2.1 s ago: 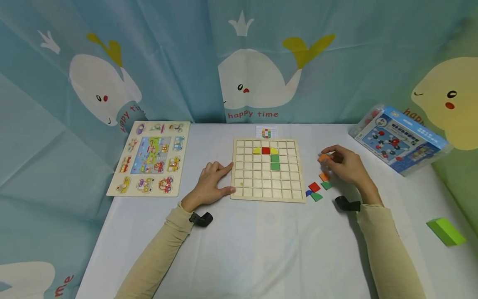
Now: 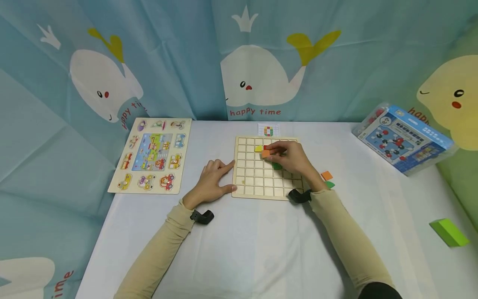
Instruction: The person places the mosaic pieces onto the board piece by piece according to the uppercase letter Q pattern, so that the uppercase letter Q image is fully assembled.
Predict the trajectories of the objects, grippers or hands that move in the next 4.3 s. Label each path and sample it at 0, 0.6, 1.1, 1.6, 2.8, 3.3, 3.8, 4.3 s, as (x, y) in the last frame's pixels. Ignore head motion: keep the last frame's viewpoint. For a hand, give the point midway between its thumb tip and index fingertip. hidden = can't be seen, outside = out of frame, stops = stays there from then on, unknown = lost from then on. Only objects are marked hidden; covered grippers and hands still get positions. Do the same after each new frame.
right hand: (277, 154) (271, 156) (270, 157) (270, 157) (273, 157) (309, 159) (338, 170) (339, 175)

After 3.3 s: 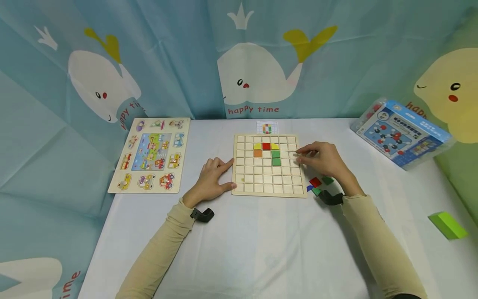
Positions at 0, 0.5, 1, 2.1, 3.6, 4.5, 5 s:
orange square tile: (325, 172) (325, 172) (325, 172) (329, 162) (282, 153) (263, 159) (258, 162)
right hand: (307, 156) (336, 166) (337, 171) (337, 161) (291, 153) (272, 160) (267, 162)

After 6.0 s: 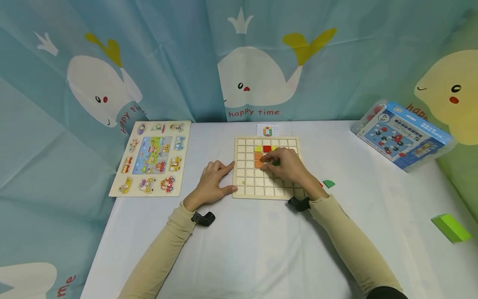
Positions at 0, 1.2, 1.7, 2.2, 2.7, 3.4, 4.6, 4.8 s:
green quarter-circle tile: (329, 184) hidden hidden (330, 185) (333, 185) (328, 175) (304, 166) (291, 167)
right hand: (271, 164) (317, 168) (326, 178) (336, 186) (338, 187) (336, 175) (310, 167) (299, 168)

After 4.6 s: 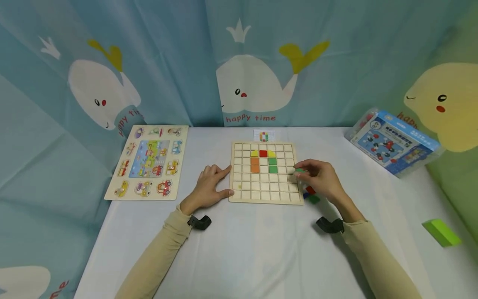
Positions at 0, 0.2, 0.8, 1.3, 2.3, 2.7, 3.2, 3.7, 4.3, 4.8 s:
green quarter-circle tile: (299, 170) (287, 170) (267, 173) (260, 176) (257, 177) stops
right hand: (305, 171) (295, 172) (274, 176) (268, 180) (264, 182) (265, 181) stops

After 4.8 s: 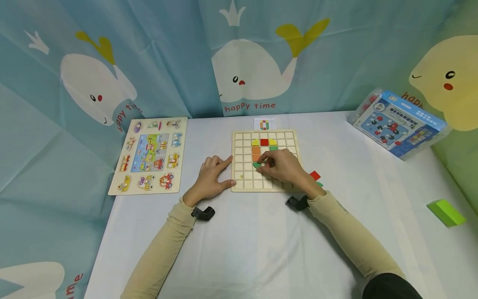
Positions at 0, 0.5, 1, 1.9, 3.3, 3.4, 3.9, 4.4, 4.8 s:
red square tile: (315, 175) (315, 175) (315, 175) (315, 175) (316, 167) (313, 164) (291, 156) (272, 162) (267, 165)
right hand: (268, 168) (270, 166) (302, 163) (327, 178) (323, 164) (320, 162) (301, 157) (283, 163) (278, 167)

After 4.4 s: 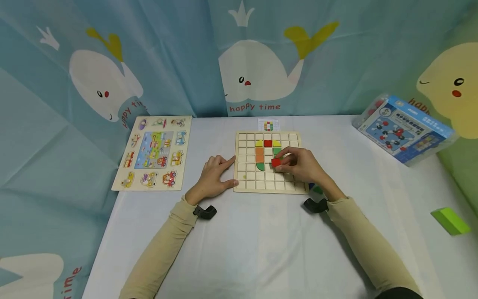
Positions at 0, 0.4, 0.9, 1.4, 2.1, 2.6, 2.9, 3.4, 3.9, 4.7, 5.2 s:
green quarter-circle tile: (318, 189) (318, 189) (318, 189) (318, 189) (318, 189) (318, 189) (318, 189) (322, 187) (319, 163) (296, 160) (286, 165)
right hand: (286, 165) (281, 168) (281, 169) (281, 168) (281, 167) (319, 172) (329, 190) (331, 189) (321, 165) (301, 161) (294, 166)

